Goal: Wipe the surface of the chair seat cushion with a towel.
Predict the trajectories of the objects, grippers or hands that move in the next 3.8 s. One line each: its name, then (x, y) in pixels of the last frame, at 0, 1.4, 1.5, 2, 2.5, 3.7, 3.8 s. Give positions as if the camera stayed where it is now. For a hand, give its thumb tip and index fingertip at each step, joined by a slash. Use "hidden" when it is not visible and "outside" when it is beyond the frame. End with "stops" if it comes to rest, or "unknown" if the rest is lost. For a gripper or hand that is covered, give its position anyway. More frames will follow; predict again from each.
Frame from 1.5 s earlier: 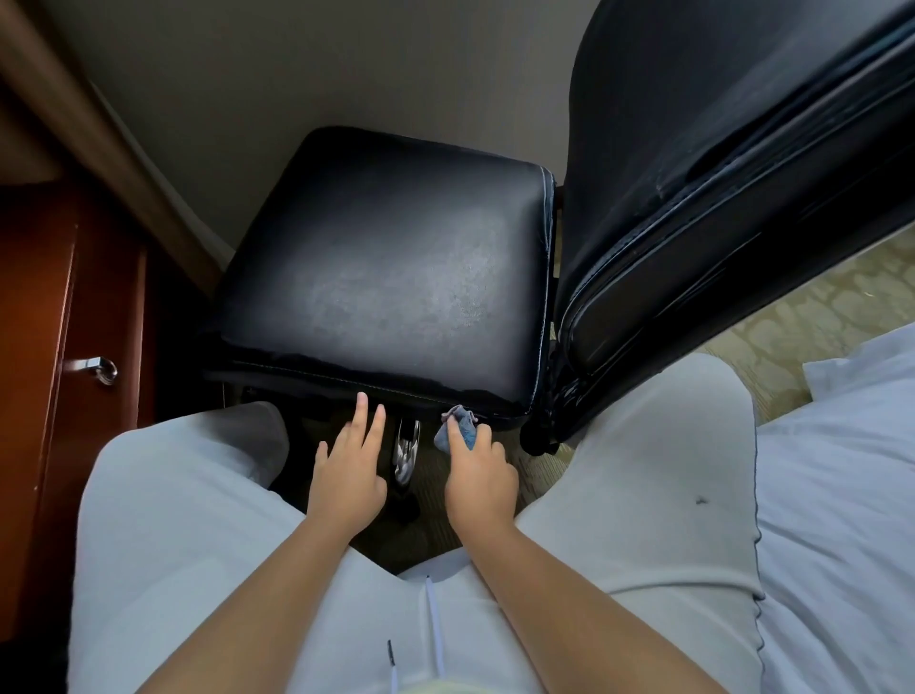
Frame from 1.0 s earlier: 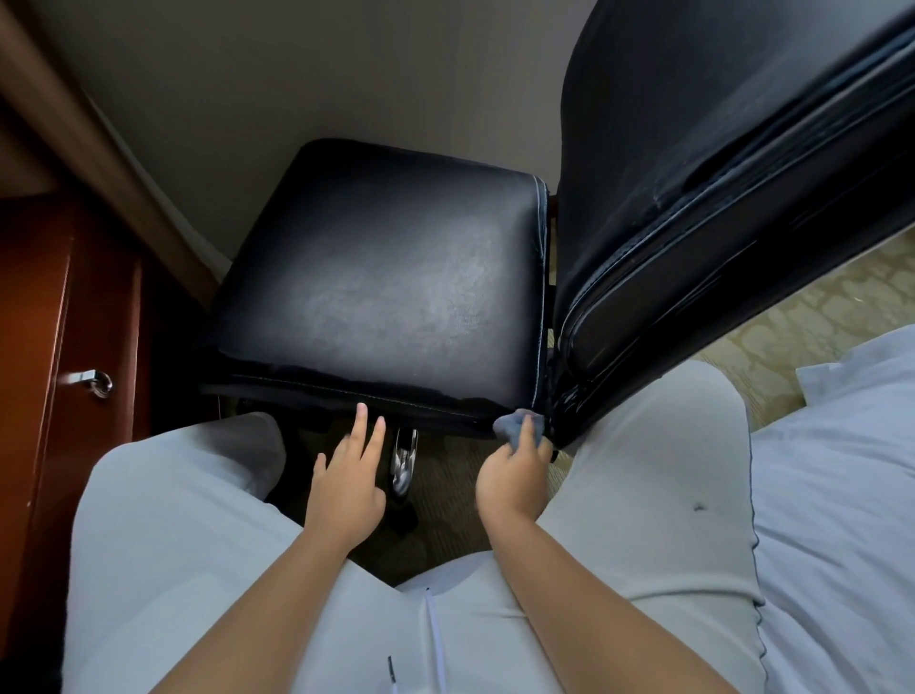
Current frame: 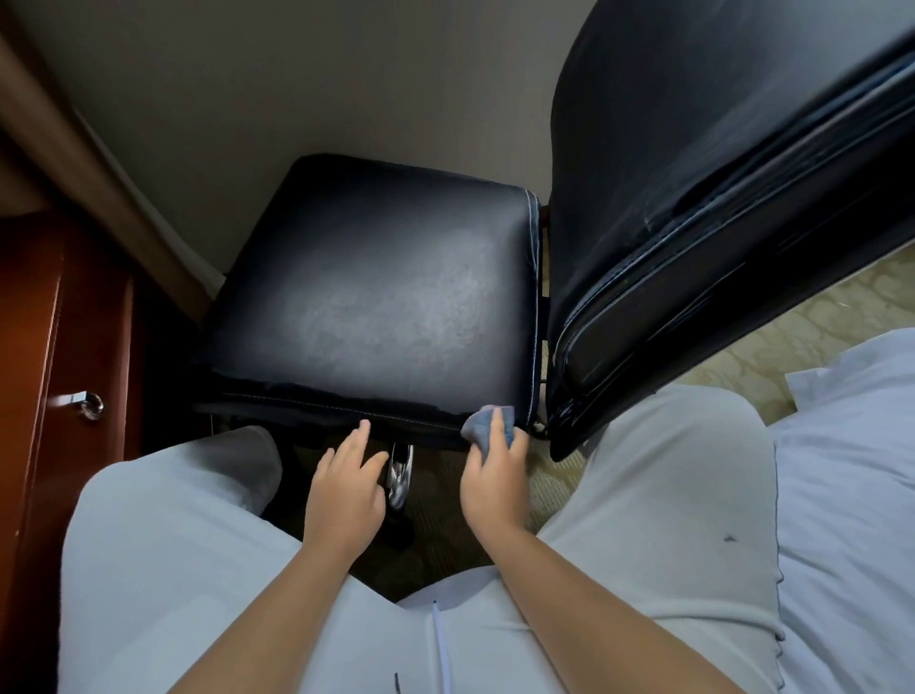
small blue-gray towel: (486, 426) (499, 434) (501, 432) (499, 429) (495, 438) (492, 389) (493, 381)
left hand: (369, 495)/(381, 457) (420, 461)/(438, 405) (419, 462)/(437, 406) (418, 461)/(437, 406) (415, 462)/(435, 406) (454, 426)/(460, 346) (453, 428)/(463, 341)
right hand: (480, 440)/(504, 400) (502, 430)/(529, 413) (507, 430)/(534, 415) (496, 426)/(520, 416) (488, 434)/(515, 423) (488, 371)/(509, 386) (530, 366)/(536, 350)

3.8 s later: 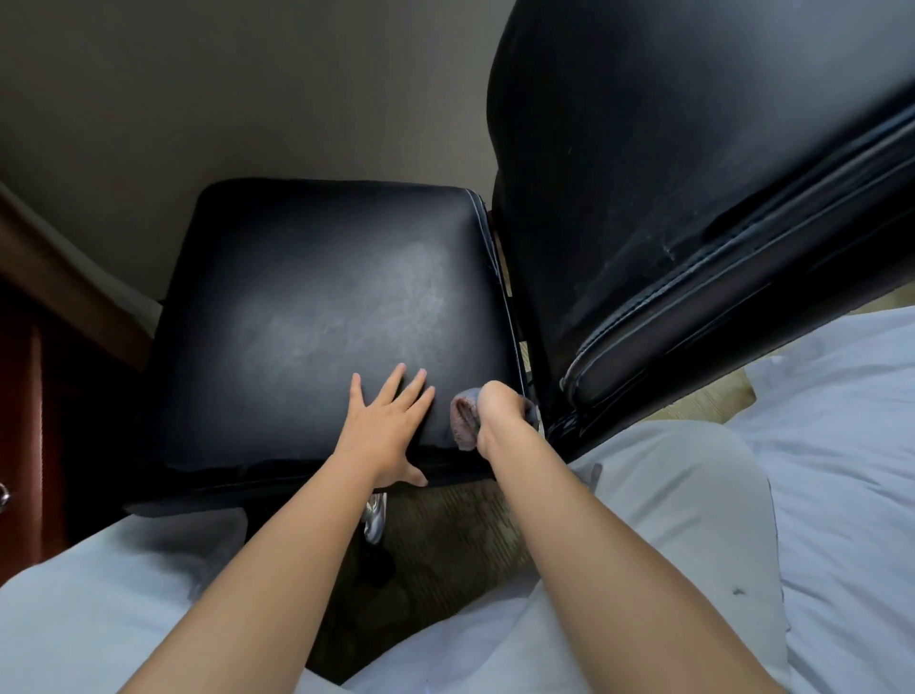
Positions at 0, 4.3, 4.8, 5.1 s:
small blue-gray towel: (467, 416) (472, 402) (497, 444) (504, 450)
left hand: (429, 475)/(432, 378) (452, 465)/(440, 371) stops
right hand: (506, 399)/(510, 378) (488, 376)/(522, 376) (514, 430)/(549, 423) (511, 435)/(536, 427)

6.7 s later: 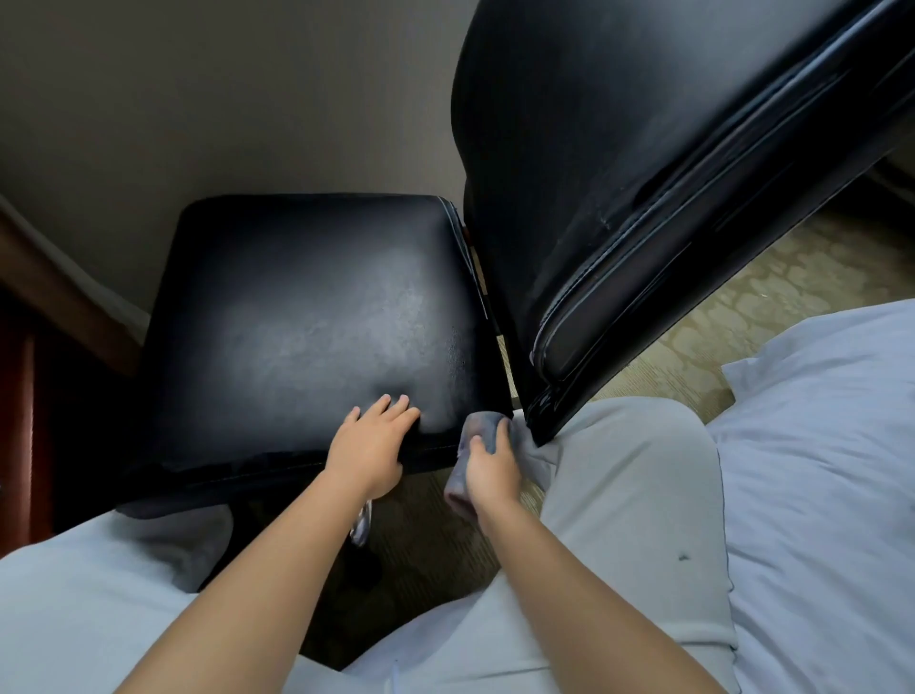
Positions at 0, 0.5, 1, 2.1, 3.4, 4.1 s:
small blue-gray towel: (472, 442) (471, 452) (525, 433) (510, 421) (507, 426) (508, 435)
left hand: (397, 453)/(418, 397) (381, 461)/(412, 405) (385, 468)/(411, 405) stops
right hand: (473, 435)/(494, 416) (473, 453)/(500, 421) (508, 446)/(548, 409) (504, 438)/(532, 401) (501, 440)/(517, 418) (503, 448)/(531, 422)

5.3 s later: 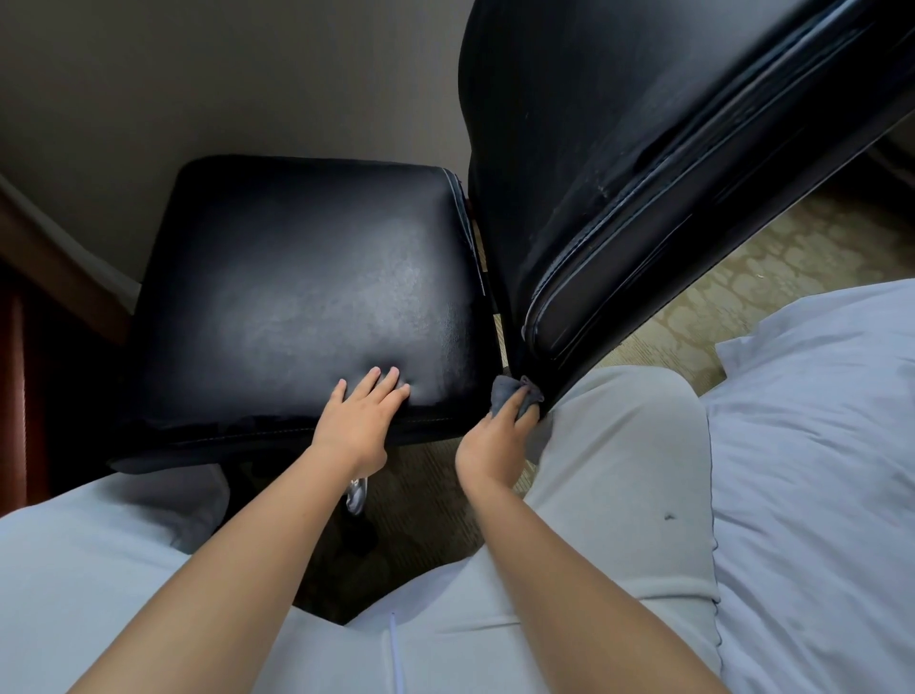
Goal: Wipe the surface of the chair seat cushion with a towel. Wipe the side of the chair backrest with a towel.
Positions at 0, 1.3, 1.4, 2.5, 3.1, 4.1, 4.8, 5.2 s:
small blue-gray towel: (512, 395) (503, 406) (505, 390) (484, 417) (462, 390) (414, 423) (433, 414) (418, 400)
left hand: (377, 439)/(405, 374) (377, 442)/(405, 373) (377, 442)/(405, 374) (378, 442)/(405, 372) (411, 383)/(419, 371) (404, 375)/(403, 360) (416, 396)/(426, 394) (400, 375)/(417, 379)
right hand: (498, 416)/(531, 385) (499, 421)/(515, 384) (501, 406)/(521, 371) (497, 401)/(507, 387) (450, 394)/(477, 365) (419, 409)/(428, 388) (441, 390)/(442, 372) (408, 430)/(431, 359)

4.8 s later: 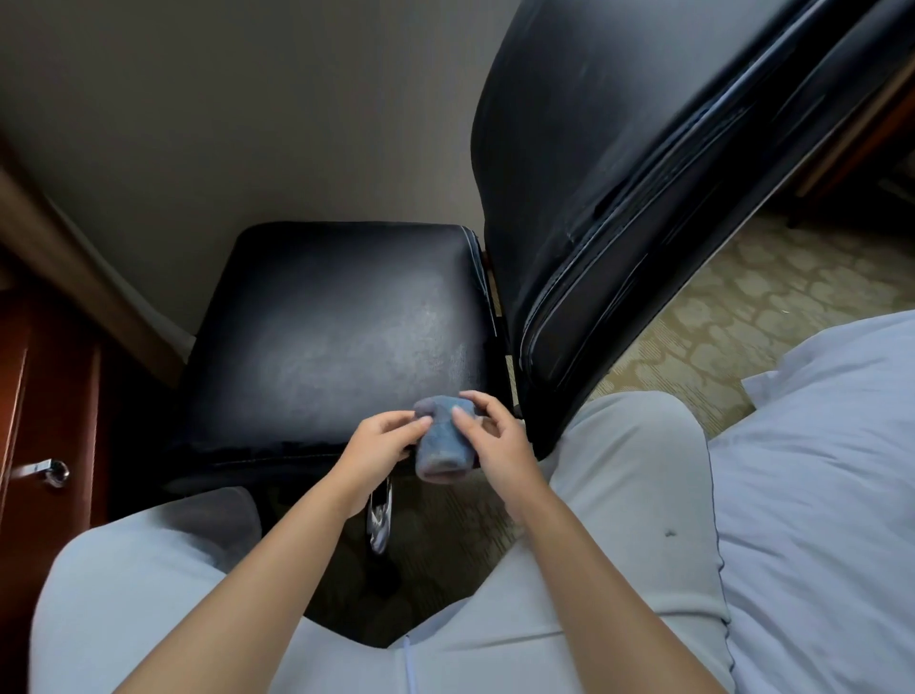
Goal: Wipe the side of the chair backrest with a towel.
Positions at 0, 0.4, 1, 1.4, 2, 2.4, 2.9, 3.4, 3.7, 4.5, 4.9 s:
small blue-gray towel: (445, 436) (431, 424) (435, 428) (431, 429) (449, 396) (472, 379) (505, 354) (520, 312) (524, 316) (520, 326) (511, 363)
black leather swivel chair: (460, 315) (460, 315) (460, 315) (460, 315) (460, 315) (462, 314) (469, 312) (471, 267) (471, 269) (473, 269) (472, 301)
left hand: (429, 420)/(439, 419) (415, 401)/(431, 406) (435, 457)/(444, 403) (432, 443)/(439, 408) (463, 410)/(443, 384) (493, 392)/(471, 355) (507, 370)/(502, 325) (522, 320)/(518, 277) (533, 323)/(521, 292) (536, 332)/(519, 302) (528, 368)/(503, 351)
right hand: (451, 413)/(452, 398) (423, 452)/(444, 387) (446, 418)/(451, 409) (447, 418)/(453, 400) (561, 388)/(578, 376) (547, 396)/(610, 364) (580, 391)/(623, 362) (554, 393)/(612, 371) (553, 394)/(613, 368) (551, 401)/(607, 367) (554, 400)/(607, 363)

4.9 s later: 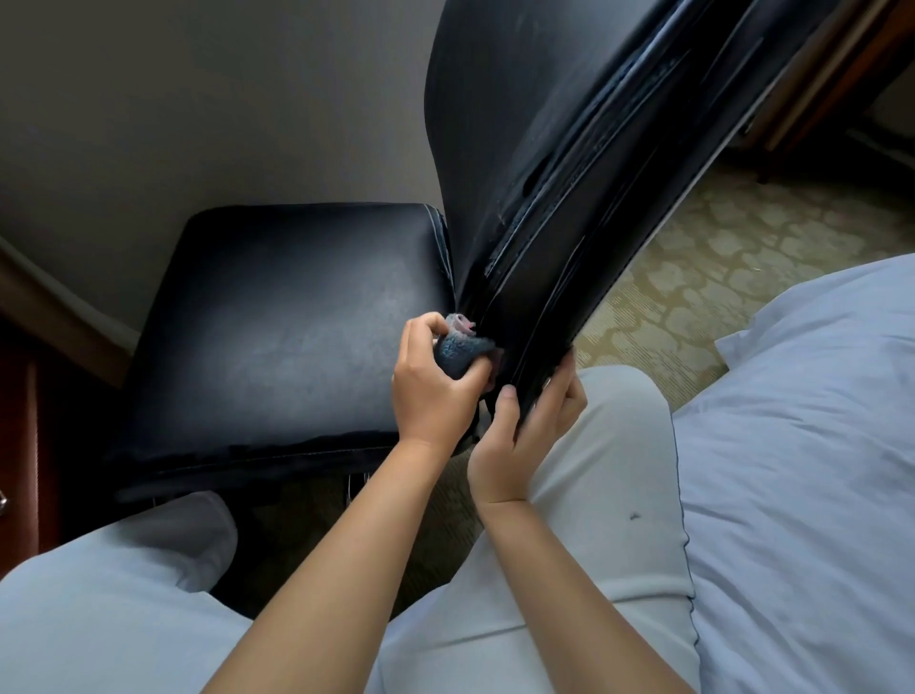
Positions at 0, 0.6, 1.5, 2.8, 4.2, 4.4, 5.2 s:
small blue-gray towel: (465, 352) (454, 328) (442, 366) (454, 373) (450, 391) (463, 399) (455, 396)
black leather swivel chair: (423, 286) (426, 276) (426, 297) (417, 304) (412, 310) stops
left hand: (483, 356)/(455, 339) (475, 330)/(446, 302) (459, 367)/(446, 345) (473, 373)/(451, 362) (469, 392)/(454, 380) (482, 397)/(464, 384) (471, 391)/(454, 383)
right hand: (509, 389)/(564, 345) (504, 384)/(558, 350) (500, 385)/(551, 352) (503, 390)/(555, 353) (545, 391)/(550, 355) (558, 385)/(555, 360) (546, 389)/(547, 359)

